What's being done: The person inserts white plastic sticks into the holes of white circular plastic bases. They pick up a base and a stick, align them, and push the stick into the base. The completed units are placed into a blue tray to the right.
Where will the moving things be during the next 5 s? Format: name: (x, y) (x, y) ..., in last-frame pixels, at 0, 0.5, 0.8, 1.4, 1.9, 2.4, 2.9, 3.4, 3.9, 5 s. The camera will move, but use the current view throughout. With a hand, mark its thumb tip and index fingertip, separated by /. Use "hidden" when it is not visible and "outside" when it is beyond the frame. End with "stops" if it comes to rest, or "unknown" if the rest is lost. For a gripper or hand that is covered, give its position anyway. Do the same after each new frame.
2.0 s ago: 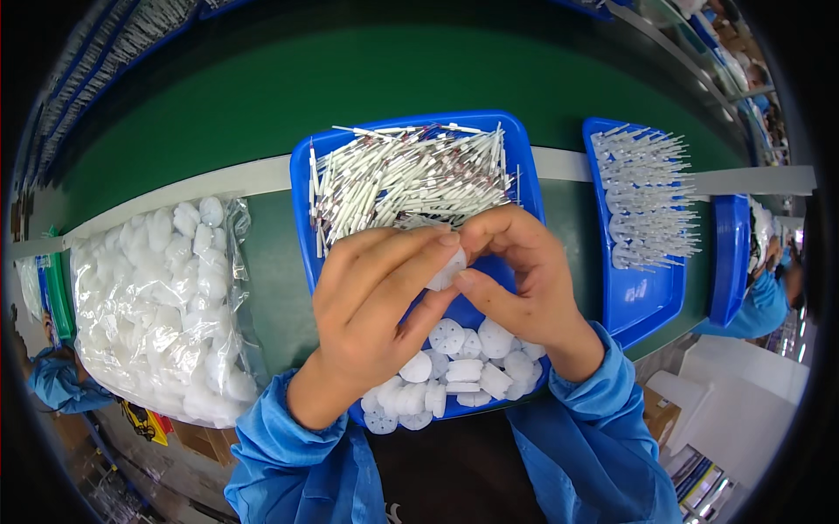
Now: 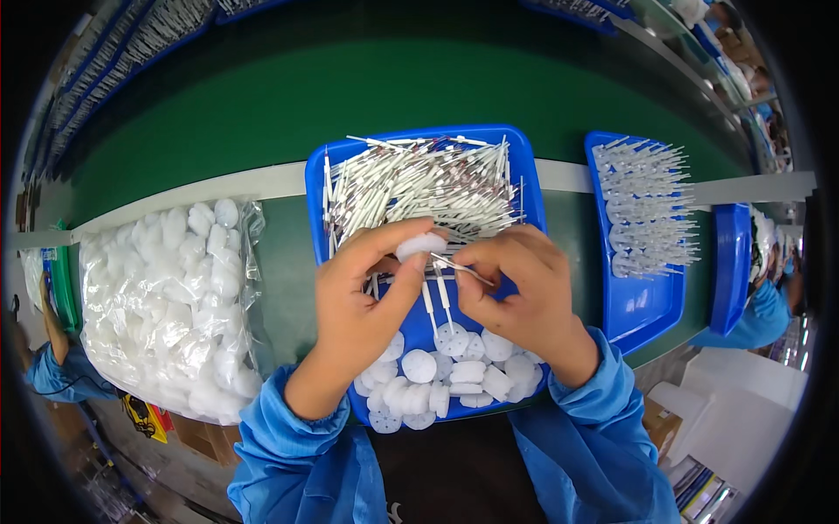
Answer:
white round plastic base with sticks: (421, 246) (413, 236) (412, 235) (428, 248) (424, 255) (436, 257) (457, 278) (370, 250) (420, 246) (433, 253)
white plastic stick: (468, 271) (464, 255) (459, 257) (455, 251) (450, 245) (441, 256) (429, 268) (416, 282) (455, 285) hidden
white plastic stick: hidden hidden hidden hidden hidden hidden hidden hidden (480, 266) (452, 248)
left hand: (418, 261)/(424, 218) (407, 252)/(411, 211) (409, 254)/(419, 215) (421, 262)/(438, 226) (422, 269)/(432, 230) (449, 284)/(438, 231) (458, 299)/(461, 248) (379, 263)/(382, 217) (416, 256)/(424, 213) (423, 269)/(436, 233)
right hand: (463, 277)/(465, 262) (469, 271)/(465, 247) (464, 271)/(461, 249) (450, 264)/(461, 254) (450, 258)/(464, 251) (463, 266)/(464, 233) (466, 271)/(471, 244) (462, 296)/(457, 282) (464, 269)/(472, 255) (462, 257)/(475, 252)

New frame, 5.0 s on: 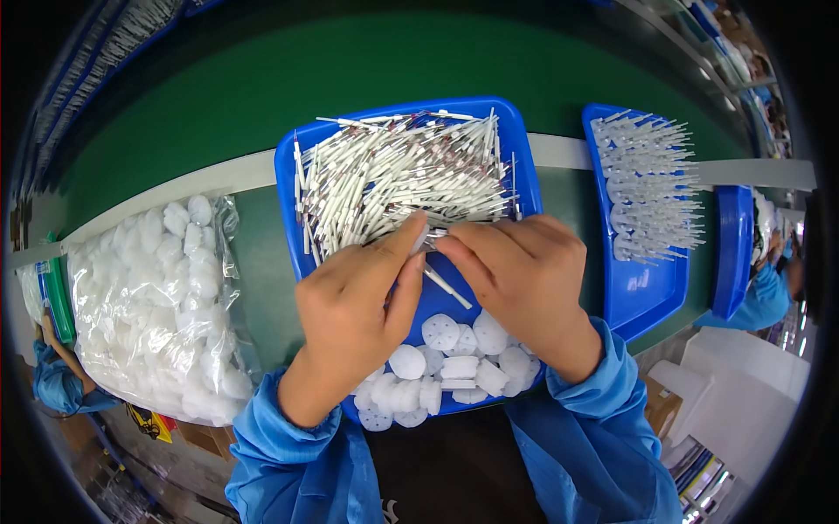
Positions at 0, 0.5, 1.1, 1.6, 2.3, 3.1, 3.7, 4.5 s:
white round plastic base with sticks: (418, 241) (416, 240) (437, 260) (445, 266) (370, 247) (390, 223) stops
white plastic stick: hidden hidden hidden hidden (394, 295) (428, 268) stops
white plastic stick: (439, 234) (442, 235) hidden hidden (382, 303) (406, 275) (404, 281) hidden
left hand: (408, 259)/(419, 219) (424, 266)/(413, 215) (438, 283)/(440, 240) (444, 286)/(446, 248) (341, 245)/(368, 205) (376, 244)/(378, 207) (372, 243)/(375, 201) (387, 249)/(388, 208)
right hand: (450, 244)/(464, 238) (444, 257)/(454, 233) (450, 272)/(457, 233) (454, 282)/(460, 240) (429, 265)/(426, 260) (455, 265)/(446, 235) (448, 263)/(438, 233) (450, 269)/(441, 238)

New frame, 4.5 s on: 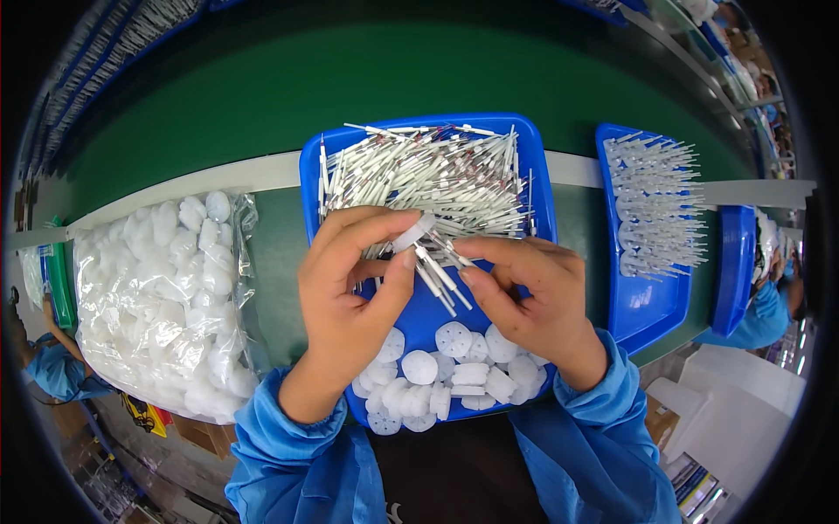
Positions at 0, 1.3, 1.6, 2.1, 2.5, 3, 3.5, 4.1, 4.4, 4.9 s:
white round plastic base with sticks: (413, 233) (424, 247) (428, 251) (443, 272) (450, 274) (456, 279) (459, 279) (457, 278) (451, 274) (460, 289)
white plastic stick: (463, 261) (452, 248) (450, 248) hidden hidden hidden hidden hidden hidden hidden
left hand: (406, 256)/(410, 216) (416, 266)/(421, 235) (422, 271)/(422, 238) (455, 300)/(442, 240) (455, 303)/(451, 243) (456, 301)/(464, 251) (460, 304)/(466, 247) (446, 304)/(468, 245) (438, 298)/(465, 244) (418, 314)/(446, 245)
right hand: (465, 278)/(458, 247) (459, 263)/(471, 249) (455, 265)/(466, 248) (466, 275)/(461, 234) (470, 283)/(467, 244) (469, 292)/(469, 246) (473, 287)/(479, 259) (467, 276)/(471, 255) (461, 279)/(468, 254) (489, 300)/(489, 292)

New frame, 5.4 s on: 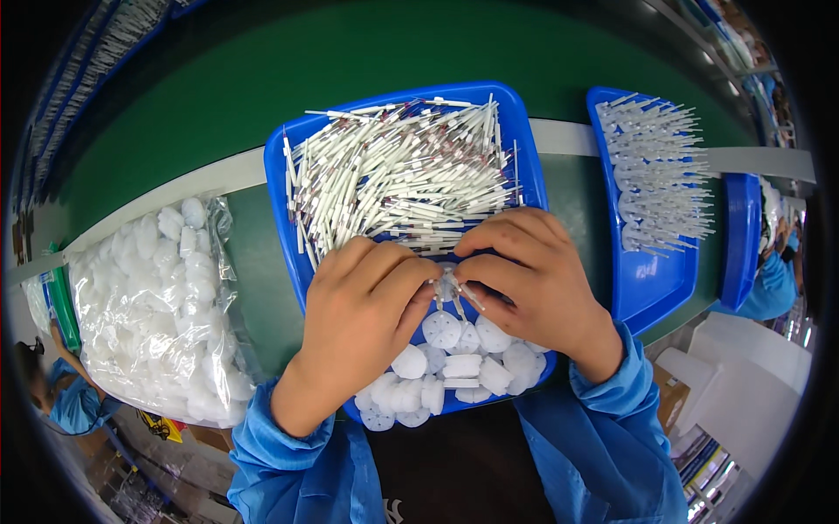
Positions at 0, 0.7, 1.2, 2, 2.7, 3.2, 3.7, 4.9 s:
white round plastic base with sticks: (446, 283) (443, 287) (430, 292) (684, 239) (667, 236) hidden hidden hidden
left hand: (421, 290)/(429, 275) (414, 306)/(424, 289) (400, 292)/(408, 281) outside unknown
right hand: (474, 288)/(473, 275) (473, 292)/(468, 280) (452, 293)/(457, 282) (682, 250)/(686, 253) (654, 261)/(658, 249) (524, 300)/(520, 291) (494, 290)/(481, 285) (491, 243)/(496, 216)

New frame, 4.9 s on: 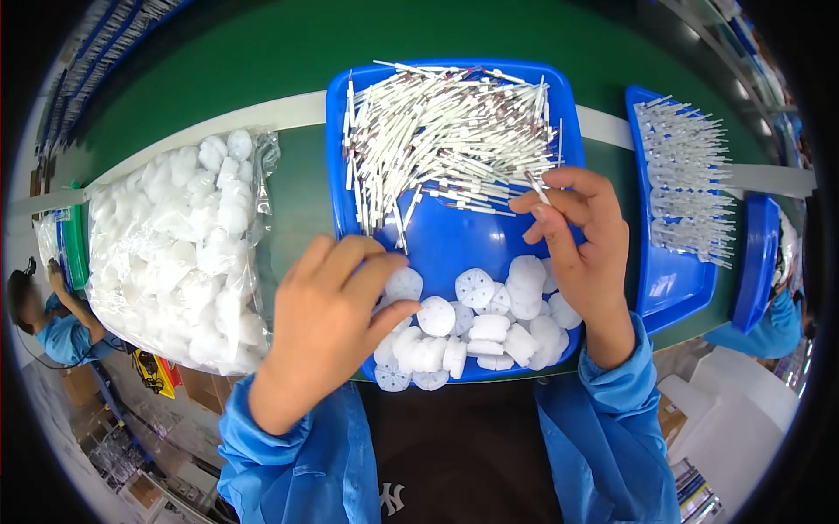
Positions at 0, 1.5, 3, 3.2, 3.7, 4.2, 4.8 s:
white round plastic base: (402, 286) (462, 171) (489, 203) (491, 203) (429, 213) (440, 166) (454, 165)
white plastic stick: (539, 191) (512, 198) hidden hidden (444, 266) (472, 219) (485, 210)
left hand: (400, 304)/(398, 260) (454, 188)/(469, 145) (494, 224)/(499, 177) (498, 226)/(501, 179) (477, 237)/(434, 189) (457, 174)/(459, 138) (455, 179)/(459, 135)
right hand: (535, 209)/(542, 183) (502, 206)/(503, 179) (499, 224)/(503, 173) (505, 226)/(508, 175) (505, 226)/(514, 215) (513, 200)/(516, 177) (502, 210)/(503, 182)

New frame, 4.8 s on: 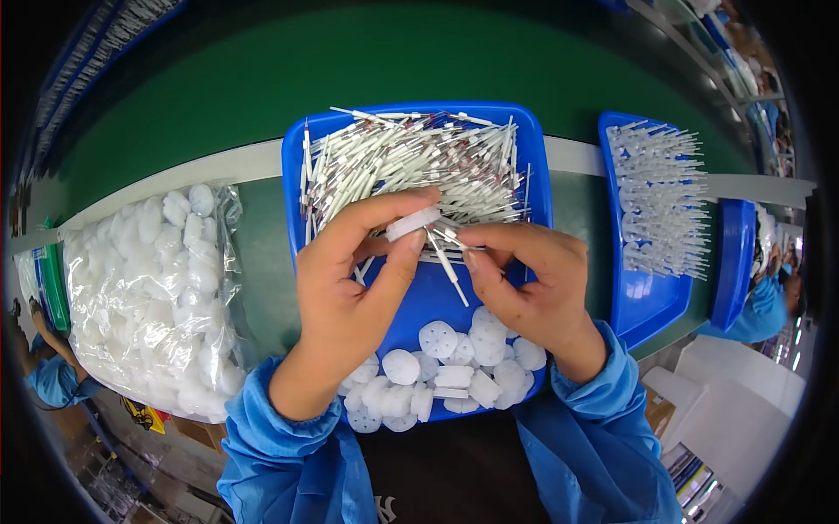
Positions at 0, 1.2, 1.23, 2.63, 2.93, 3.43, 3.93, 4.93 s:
white round plastic base: (413, 223) (439, 243) (442, 245) (396, 245) (402, 230) (407, 231) (415, 226) (430, 259)
white plastic stick: (447, 267) hidden hidden (419, 309) (414, 301) (418, 292) (429, 281) hidden
white plastic stick: (468, 248) (480, 241) (484, 243) (433, 302) (440, 293) (447, 283) (449, 259) hidden
left hand: (415, 236)/(417, 189) (458, 281)/(437, 203) (457, 281)/(439, 205) (388, 250)/(406, 208) (407, 240)/(409, 185) (404, 248)/(410, 204) (411, 253)/(423, 208) (421, 284)/(427, 236)
right hand: (466, 260)/(465, 235) (462, 251)/(470, 228) (465, 251)/(471, 224) (452, 271)/(451, 263) (474, 262)/(473, 254) (466, 265)/(456, 246) (460, 267)/(458, 249) (448, 260)/(463, 255)

